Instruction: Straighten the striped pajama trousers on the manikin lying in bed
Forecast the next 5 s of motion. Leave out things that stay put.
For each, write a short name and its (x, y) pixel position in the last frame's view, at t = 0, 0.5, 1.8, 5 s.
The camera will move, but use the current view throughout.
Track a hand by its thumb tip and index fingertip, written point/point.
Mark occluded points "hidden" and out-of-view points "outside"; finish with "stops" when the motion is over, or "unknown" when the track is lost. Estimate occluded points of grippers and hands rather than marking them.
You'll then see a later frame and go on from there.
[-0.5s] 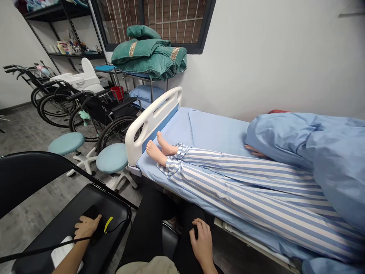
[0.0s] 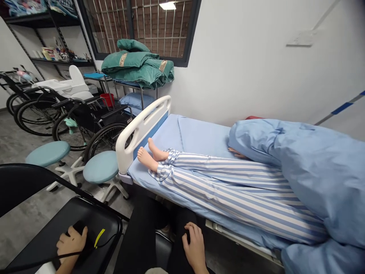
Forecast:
blue and white striped pajama trousers: (231, 185) (231, 185) (231, 185) (223, 182)
right hand: (186, 233)/(185, 229) (181, 231)/(180, 228) (165, 219)/(161, 218) (156, 144)/(156, 143)

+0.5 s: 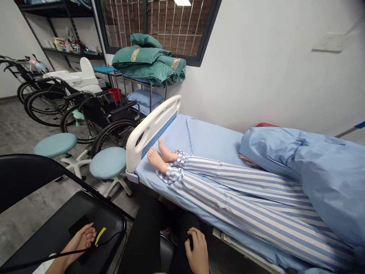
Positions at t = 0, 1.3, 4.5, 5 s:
blue and white striped pajama trousers: (248, 195) (248, 195) (238, 192) (234, 190)
left hand: (93, 222)/(92, 228) (161, 232)/(157, 240) (180, 166)/(179, 168) (180, 165)/(178, 168)
right hand: (189, 238)/(188, 234) (172, 223)/(169, 222) (167, 145)/(167, 144) (185, 148)/(186, 154)

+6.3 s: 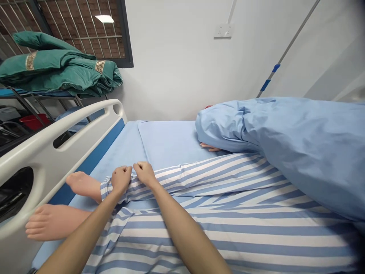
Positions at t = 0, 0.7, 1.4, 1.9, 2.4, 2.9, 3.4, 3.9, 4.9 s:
blue and white striped pajama trousers: (214, 207) (207, 207) (205, 207) (206, 207) (204, 206) (204, 203) (204, 201) (209, 200) (219, 203)
left hand: (131, 167)/(130, 175) (140, 163)/(142, 170) (151, 159)/(153, 164) (163, 155)/(166, 160) (168, 157)/(170, 164) (178, 154)/(179, 160) (187, 151)/(188, 159) (196, 149)/(197, 155) (231, 142)/(232, 148)
right hand: (136, 165)/(137, 174) (142, 161)/(142, 170) (153, 156)/(155, 164) (168, 151)/(170, 158) (173, 155)/(175, 164) (183, 148)/(185, 155) (192, 148)/(193, 157) (205, 146)/(207, 156) unknown

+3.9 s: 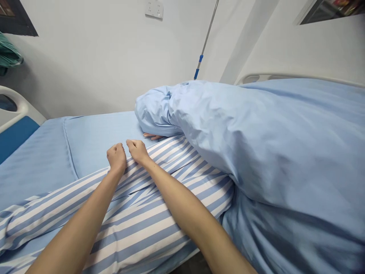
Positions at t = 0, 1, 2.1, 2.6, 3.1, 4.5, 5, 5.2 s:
blue and white striped pajama trousers: (134, 198) (146, 196) (137, 198) (131, 206) (108, 214) (121, 209) (116, 210) (114, 210)
left hand: (120, 145)/(123, 150) (156, 130)/(158, 135) (43, 167)/(43, 175) (38, 186)/(38, 196) (1, 189)/(15, 196) (33, 185)/(46, 189) (36, 185)/(47, 191) (37, 186)/(47, 193)

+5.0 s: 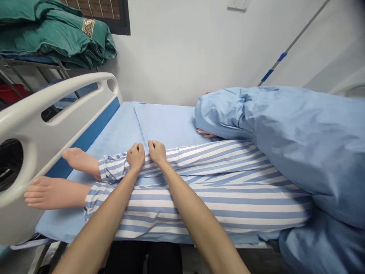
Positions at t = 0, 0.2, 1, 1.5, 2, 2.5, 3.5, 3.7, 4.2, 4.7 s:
blue and white striped pajama trousers: (191, 181) (190, 180) (194, 182) (193, 182) (191, 181) (192, 179) (199, 178) (197, 176) (200, 178) (203, 178)
left hand: (140, 145)/(143, 151) (140, 145)/(143, 152) (154, 143)/(155, 150) (166, 135)/(167, 143) (170, 139)/(171, 146) (180, 133)/(181, 141) (199, 129)/(200, 136) (206, 132)/(206, 140) (209, 136)/(208, 142) (219, 130)/(220, 137)
right hand: (150, 140)/(151, 149) (152, 140)/(153, 150) (160, 134)/(163, 144) (173, 135)/(172, 144) (177, 133)/(179, 141) (190, 133)/(191, 142) (207, 130)/(208, 139) (210, 129)/(210, 136) (216, 131)/(220, 139) (225, 127)/(224, 134)

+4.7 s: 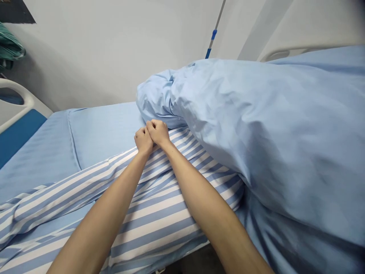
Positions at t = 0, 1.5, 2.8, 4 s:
blue and white striped pajama trousers: (131, 194) (136, 195) (101, 207) (113, 206)
left hand: (147, 127)/(151, 134) (10, 176)/(10, 190) (1, 189)/(24, 191) (33, 170)/(39, 180)
right hand: (148, 122)/(150, 131) (167, 121)/(167, 129) outside/(2, 205) (35, 167)/(41, 179)

